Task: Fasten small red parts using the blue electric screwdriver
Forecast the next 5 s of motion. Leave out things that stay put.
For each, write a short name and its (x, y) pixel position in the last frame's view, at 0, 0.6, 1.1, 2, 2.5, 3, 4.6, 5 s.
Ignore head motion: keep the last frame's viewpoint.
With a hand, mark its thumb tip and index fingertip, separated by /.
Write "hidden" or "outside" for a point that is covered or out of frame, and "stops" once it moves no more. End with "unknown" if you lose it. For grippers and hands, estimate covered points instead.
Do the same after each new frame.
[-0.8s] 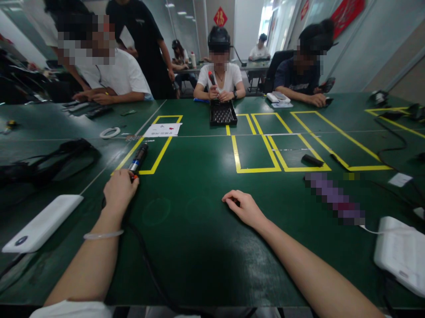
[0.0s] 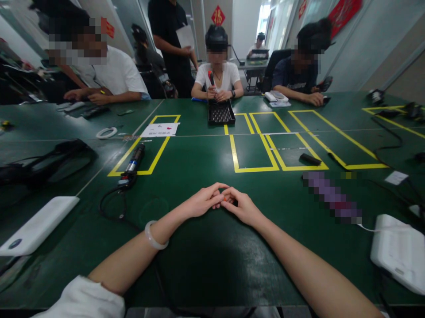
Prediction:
blue and black electric screwdriver: (133, 165) (133, 165) (133, 165) (134, 165) (164, 165) (219, 175) (164, 165) (129, 165)
small red part: (178, 188) (222, 195) (223, 196) (221, 198) (220, 198) (225, 193) (161, 181) hidden
left hand: (226, 197)/(230, 189) (223, 198)/(223, 195) (223, 200)/(222, 195) (139, 182)/(131, 171) (171, 184)/(163, 171) (223, 203)/(219, 181) (168, 181)/(159, 169) (134, 176)/(123, 171)
right hand: (222, 203)/(220, 199) (225, 197)/(225, 195) (225, 201)/(223, 195) (225, 201)/(222, 197) (224, 201)/(221, 197) (229, 197)/(228, 194) (227, 200)/(222, 201) (226, 200)/(222, 201)

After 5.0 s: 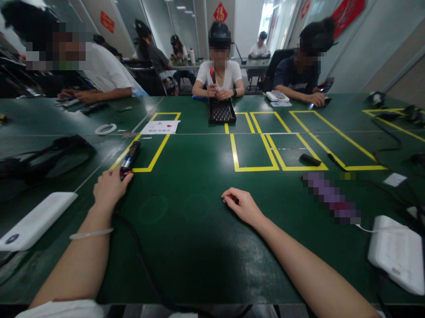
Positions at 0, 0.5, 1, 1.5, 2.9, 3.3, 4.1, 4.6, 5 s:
blue and black electric screwdriver: (128, 162) (130, 159) (130, 163) (130, 163) (131, 160) (136, 161) (212, 170) (221, 170) (220, 169)
left hand: (133, 173)/(122, 168) (134, 167)/(131, 166) (220, 193)/(225, 183) (222, 195)/(224, 188) (138, 173)/(124, 169) (145, 176)/(132, 171) (211, 197)/(207, 179) (219, 201)/(218, 179) (219, 200)/(217, 178)
right hand: (226, 199)/(222, 200) (225, 199)/(221, 200) (222, 200)/(220, 198) (222, 200)/(222, 196) (223, 202)/(221, 198) (222, 201)/(221, 198) (225, 196)/(224, 194) stops

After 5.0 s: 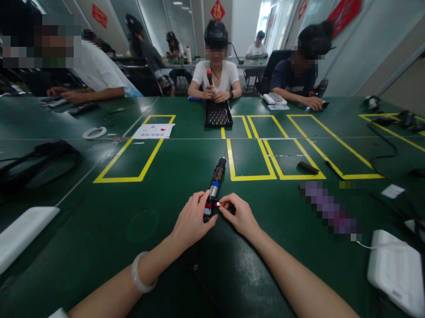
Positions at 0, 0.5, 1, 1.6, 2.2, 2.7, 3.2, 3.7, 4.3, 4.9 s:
blue and black electric screwdriver: (214, 185) (217, 182) (218, 181) (218, 183) (217, 187) (216, 191) (216, 193) (207, 191) (139, 175) (125, 174)
small red part: (218, 204) (220, 203) (221, 203) (222, 204) (220, 207) (216, 209) (214, 209) (198, 207) (132, 192) hidden
left hand: (214, 215)/(212, 192) (214, 214)/(211, 191) (213, 214)/(210, 190) (214, 215)/(211, 191) (214, 215)/(211, 191) (214, 214)/(211, 190) (215, 213)/(211, 188) (203, 208)/(197, 184) (140, 190)/(126, 176) (125, 188)/(114, 190)
right hand: (222, 209)/(220, 206) (223, 206)/(221, 204) (225, 208)/(222, 205) (225, 209)/(222, 206) (224, 211)/(221, 209) (220, 213)/(218, 210) (220, 214)/(215, 211) (221, 216)/(215, 212) stops

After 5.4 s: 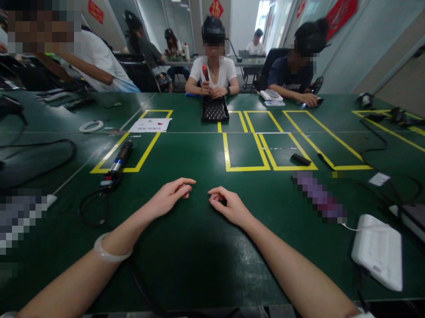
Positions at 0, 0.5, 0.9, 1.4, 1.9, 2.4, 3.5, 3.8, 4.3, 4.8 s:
blue and black electric screwdriver: (118, 165) (118, 165) (118, 165) (118, 165) (112, 163) (145, 169) (202, 177) (202, 177) (185, 175) (146, 170)
small red part: hidden (209, 200) (208, 200) (208, 201) (208, 202) (207, 201) (209, 197) (207, 198) (188, 194) (147, 185)
left hand: (190, 186)/(194, 183) (210, 194)/(213, 194) (209, 203)/(211, 200) unknown

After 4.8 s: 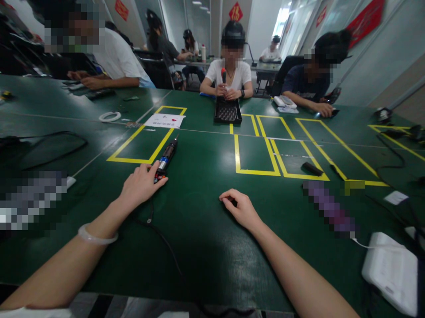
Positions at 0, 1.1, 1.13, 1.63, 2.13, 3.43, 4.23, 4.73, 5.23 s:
blue and black electric screwdriver: (165, 162) (140, 155) (141, 155) (140, 156) (140, 156) (139, 157) (205, 172) (213, 176) (213, 174)
small red part: (160, 178) (134, 171) (133, 171) (185, 173) (217, 193) (215, 197) (216, 196) (215, 197) (212, 196)
left hand: (167, 176)/(159, 163) (142, 172)/(132, 168) (142, 171)/(132, 168) (184, 174)/(186, 172) (220, 191)/(223, 184) (136, 177)/(132, 165) (206, 199)/(204, 177) (211, 202)/(212, 179) (213, 198)/(212, 176)
right hand: (225, 200)/(220, 201) (224, 198)/(219, 199) (223, 198)/(219, 199) (220, 192)/(217, 193) (218, 198)/(217, 194) (217, 200)/(215, 195) (219, 200)/(219, 198) (218, 201)/(215, 198) (218, 204)/(213, 197)

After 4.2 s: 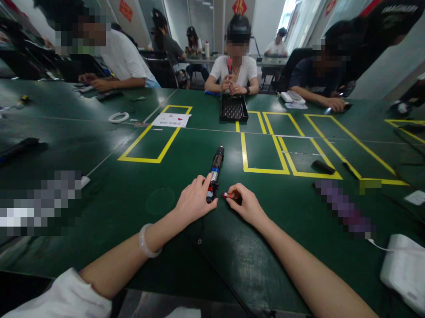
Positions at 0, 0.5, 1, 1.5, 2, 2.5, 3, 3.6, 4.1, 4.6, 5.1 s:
blue and black electric screwdriver: (215, 171) (223, 175) (223, 173) (202, 166) (158, 157) (159, 153) (158, 157) (158, 157) (158, 157) (154, 155) (191, 162)
small red part: (226, 195) (224, 196) (222, 194) (195, 186) (153, 172) (153, 164) (184, 177) (229, 195) (224, 197) stops
left hand: (215, 198)/(213, 176) (221, 201)/(221, 178) (222, 197)/(221, 175) (198, 187)/(196, 168) (159, 171)/(150, 159) (160, 166)/(154, 166) (230, 194)/(234, 180) (229, 194)/(227, 195) (220, 190)/(219, 187) (156, 173)/(148, 163) (192, 183)/(185, 167)

